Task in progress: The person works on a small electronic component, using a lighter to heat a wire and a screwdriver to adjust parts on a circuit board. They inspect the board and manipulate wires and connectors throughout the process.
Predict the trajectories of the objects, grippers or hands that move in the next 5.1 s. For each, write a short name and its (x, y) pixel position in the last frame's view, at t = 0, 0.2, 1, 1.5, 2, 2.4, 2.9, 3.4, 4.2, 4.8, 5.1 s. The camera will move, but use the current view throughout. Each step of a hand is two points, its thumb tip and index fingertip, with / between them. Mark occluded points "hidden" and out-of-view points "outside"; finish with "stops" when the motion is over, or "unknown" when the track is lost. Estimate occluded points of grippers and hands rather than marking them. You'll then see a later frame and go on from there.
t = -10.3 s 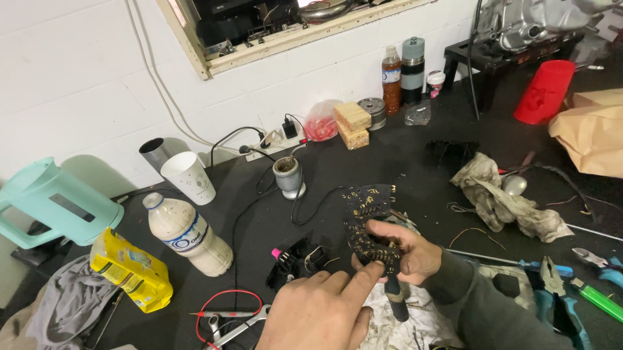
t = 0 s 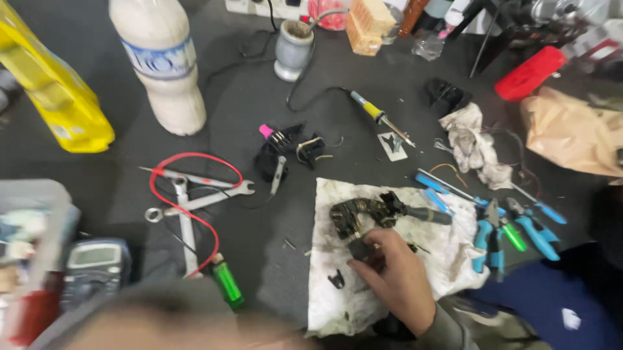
black switch assembly with curved circuit board and lever: (372, 208) (374, 210) (366, 214) (371, 213) (381, 213) (384, 215) (379, 216) (368, 216) (363, 210) (360, 214) (359, 215)
left hand: (349, 344)/(387, 322) (367, 222)/(375, 213) (337, 232)/(339, 226) (340, 232)/(341, 227) (344, 232)/(345, 227) (346, 235)/(347, 230) (342, 239)/(348, 231) (336, 224)/(337, 205) (331, 220)/(341, 209) (323, 231)/(341, 206) (323, 233)/(340, 209)
right hand: (357, 270)/(370, 245) (345, 270)/(360, 245) (343, 273)/(357, 250) (344, 273)/(355, 246) (348, 271)/(356, 247) (349, 272)/(358, 249) (347, 277)/(356, 249) (408, 270)/(412, 256) (414, 264)/(417, 253) (356, 279)/(342, 237) (352, 278)/(338, 238)

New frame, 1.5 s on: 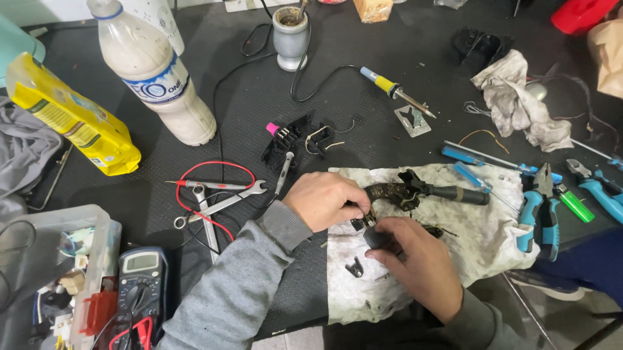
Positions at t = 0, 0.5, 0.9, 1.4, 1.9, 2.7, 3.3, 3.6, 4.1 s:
left hand: (360, 215)/(362, 210) (364, 215)/(366, 210) (367, 218)/(368, 213) (363, 223)/(369, 213) (356, 207)/(357, 186) (354, 201)/(365, 187) (347, 213)/(366, 184) (348, 215)/(365, 187) (353, 211)/(368, 183)
right hand: (370, 256)/(380, 227) (373, 254)/(380, 228) (375, 255)/(382, 230) (374, 260)/(380, 231) (442, 248)/(445, 233) (451, 238)/(454, 227) (383, 262)/(363, 220) (378, 261)/(359, 222) (397, 266)/(378, 208)

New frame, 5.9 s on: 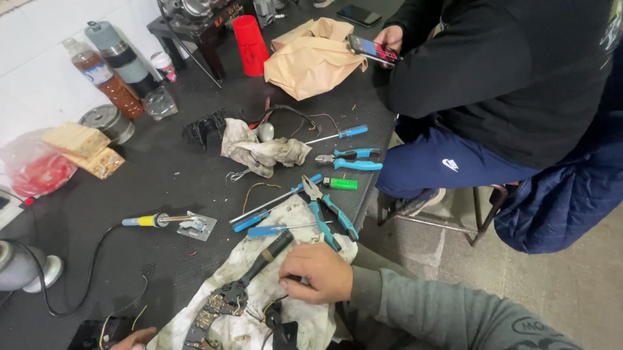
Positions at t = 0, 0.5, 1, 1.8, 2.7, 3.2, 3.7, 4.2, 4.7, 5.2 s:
blue-handled screwdriver: (282, 228) (282, 228) (282, 228) (282, 228) (283, 224) (290, 191) (337, 265) (309, 286) (308, 290) (306, 291)
right hand: (285, 286)/(288, 280) (284, 284)/(285, 278) (286, 284)/(287, 280) (290, 280)/(289, 277) (294, 241)/(297, 227) (294, 221)/(297, 209) (302, 285)/(298, 276) (275, 310)/(266, 305) (273, 314)/(265, 311) (272, 315)/(264, 312)

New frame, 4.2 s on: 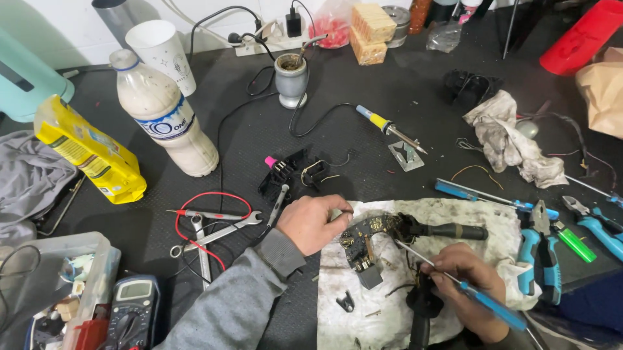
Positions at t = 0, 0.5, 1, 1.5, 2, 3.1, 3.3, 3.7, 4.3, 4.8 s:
blue-handled screwdriver: (463, 286) (462, 287) (458, 286) (454, 286) (469, 284) (454, 282) (461, 278) (451, 278) (444, 276) (446, 276)

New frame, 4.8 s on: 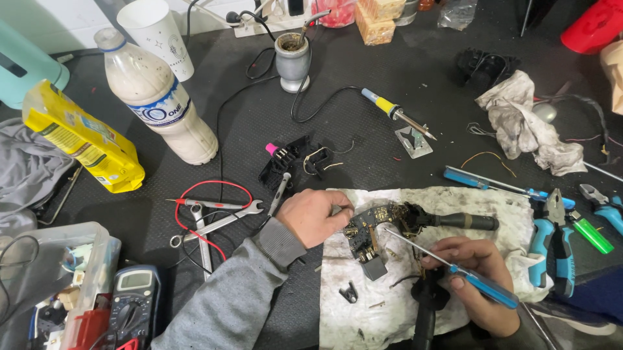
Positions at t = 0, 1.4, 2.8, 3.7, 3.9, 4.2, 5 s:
blue-handled screwdriver: (454, 269) (441, 267) (454, 261) (449, 252) (442, 270) (442, 246) (426, 265)
right hand: (454, 277)/(455, 254) (446, 278)/(443, 259) (458, 270)/(461, 250) (461, 264)/(458, 247) (458, 277)/(451, 260) (452, 259)/(452, 244) (433, 284)/(430, 263)

